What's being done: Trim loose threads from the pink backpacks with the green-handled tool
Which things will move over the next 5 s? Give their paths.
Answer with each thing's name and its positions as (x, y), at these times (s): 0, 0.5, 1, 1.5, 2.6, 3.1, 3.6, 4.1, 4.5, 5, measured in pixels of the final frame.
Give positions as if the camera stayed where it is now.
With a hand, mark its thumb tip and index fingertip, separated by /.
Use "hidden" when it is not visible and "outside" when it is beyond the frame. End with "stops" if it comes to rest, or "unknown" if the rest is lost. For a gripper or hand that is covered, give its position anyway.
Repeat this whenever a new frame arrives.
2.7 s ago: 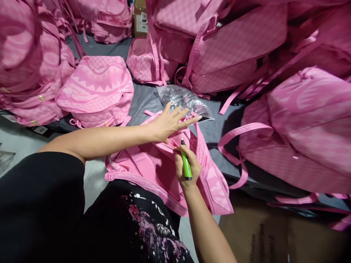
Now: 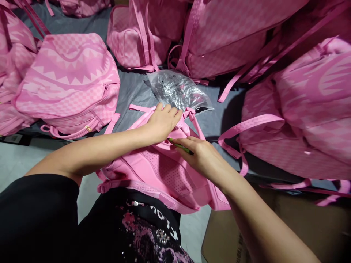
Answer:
green-handled thread trimming tool: (182, 147) (184, 148) (181, 148) (179, 149) (163, 147) (153, 143) (153, 143) (150, 143) (154, 143) (175, 139)
pink shark-print backpack: (163, 167) (165, 165) (163, 165) (163, 168) (172, 177) (166, 171) (163, 169) stops
left hand: (171, 129)/(182, 111) (170, 129)/(181, 111) (171, 129)/(180, 111) (169, 131)/(180, 111) (132, 134)/(156, 105) (134, 133)/(157, 105) (134, 131)/(158, 106) stops
right hand: (178, 147)/(171, 143) (178, 148)/(170, 143) (178, 148)/(171, 144) (177, 149)/(171, 144) (159, 148)/(154, 141) (150, 144)/(145, 138) (150, 144)/(147, 137) (149, 142)/(146, 135) (148, 141)/(145, 135) (170, 138)/(165, 133)

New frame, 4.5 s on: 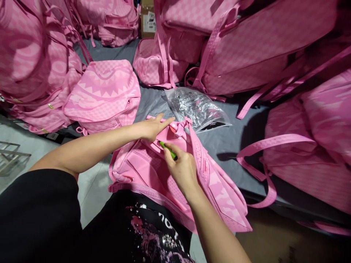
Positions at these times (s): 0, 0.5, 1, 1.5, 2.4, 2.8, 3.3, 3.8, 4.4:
green-handled thread trimming tool: (169, 150) (190, 148) (255, 138) (212, 125) (244, 126) (207, 151) (195, 149) (164, 150) (142, 138)
pink shark-print backpack: (175, 177) (175, 176) (171, 172) (171, 168) (169, 179) (167, 185) (163, 181) (165, 175) (161, 176)
black card tag: hidden hidden hidden hidden (212, 131) (173, 146) (177, 142) hidden hidden
left hand: (152, 139)/(173, 118) (151, 137)/(173, 118) (151, 134)/(174, 120) (150, 132)/(172, 120) (160, 134)/(172, 118) (170, 150)/(166, 152) (151, 151)/(145, 140) (145, 148)/(142, 131) (142, 144)/(140, 129)
right hand: (164, 148)/(161, 142) (185, 146)/(180, 142) (241, 133)/(242, 137) (208, 127)/(211, 123) (219, 124)/(220, 124) (183, 150)/(181, 146) (190, 151)/(182, 146) (167, 151)/(169, 153) (142, 144)/(148, 140)

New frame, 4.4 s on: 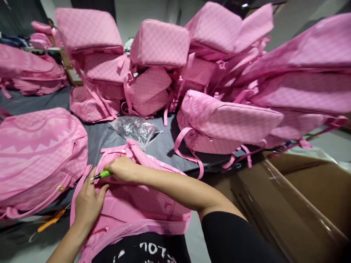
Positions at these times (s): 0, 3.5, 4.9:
green-handled thread trimming tool: (102, 175) (188, 165) (162, 168)
pink shark-print backpack: (132, 201) (40, 103) (40, 103)
pink shark-print backpack: (38, 161) (52, 160) (136, 190)
left hand: (104, 181)/(97, 168) outside (152, 172)/(149, 162)
right hand: (103, 181)/(109, 174) (175, 164)/(172, 158) (159, 171)/(159, 162)

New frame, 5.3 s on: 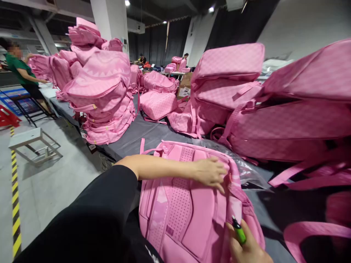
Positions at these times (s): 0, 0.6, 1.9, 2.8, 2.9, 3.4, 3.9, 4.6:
green-handled thread trimming tool: (239, 232) (246, 230) (243, 229) (242, 228) (245, 227) (253, 242) (245, 251) outside
pink shark-print backpack: (192, 205) (185, 193) (188, 180) (187, 180) (188, 180) (187, 187) (219, 231) (207, 249)
left hand: (224, 190)/(215, 180) (210, 202)/(211, 193) (214, 204)/(209, 201) (213, 204)/(209, 199) (213, 204)/(209, 198) (212, 200)/(208, 194) (235, 229)/(231, 217) (216, 203)/(249, 189)
right hand: (231, 226)/(235, 217) (245, 220)/(246, 211) (225, 206)/(223, 210) (224, 206)/(222, 209) (223, 207)/(222, 211) (230, 217)/(227, 219) unknown

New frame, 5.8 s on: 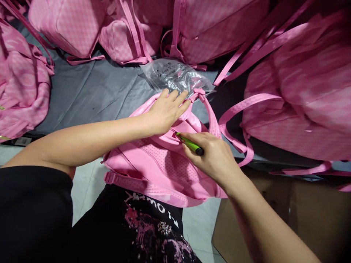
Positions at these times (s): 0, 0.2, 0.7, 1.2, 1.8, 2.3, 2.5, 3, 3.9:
green-handled thread trimming tool: (190, 144) (191, 145) (188, 142) (183, 141) (182, 150) (147, 150) (147, 143) (147, 143) (140, 143)
pink shark-print backpack: (165, 157) (165, 156) (167, 156) (167, 156) (168, 161) (164, 168) (164, 164) (165, 162) (161, 158)
left hand: (173, 124)/(191, 103) (169, 124)/(189, 102) (172, 125)/(189, 101) (169, 123)/(188, 101) (165, 130)/(185, 107) (129, 143)/(140, 109) (128, 137)/(141, 109) (120, 134)/(139, 107) (120, 130)/(139, 107)
right hand: (185, 145)/(178, 137) (186, 145)/(178, 136) (179, 140)/(173, 133) (177, 140)/(174, 133) (173, 150)/(168, 143) (142, 151)/(139, 144) (141, 145)/(139, 139) (142, 145)/(139, 139) (134, 144)/(132, 137)

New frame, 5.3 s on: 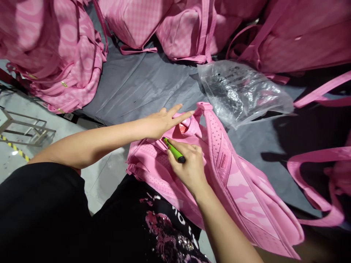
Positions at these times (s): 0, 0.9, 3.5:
green-handled thread trimming tool: (174, 150) (174, 149) (313, 143)
pink shark-print backpack: (206, 179) (206, 180) (195, 192)
left hand: (160, 128)/(193, 112) (159, 129)/(192, 112) (202, 146)/(207, 118)
right hand: (168, 149)/(165, 139) (169, 150)/(165, 140) (259, 136)/(256, 132)

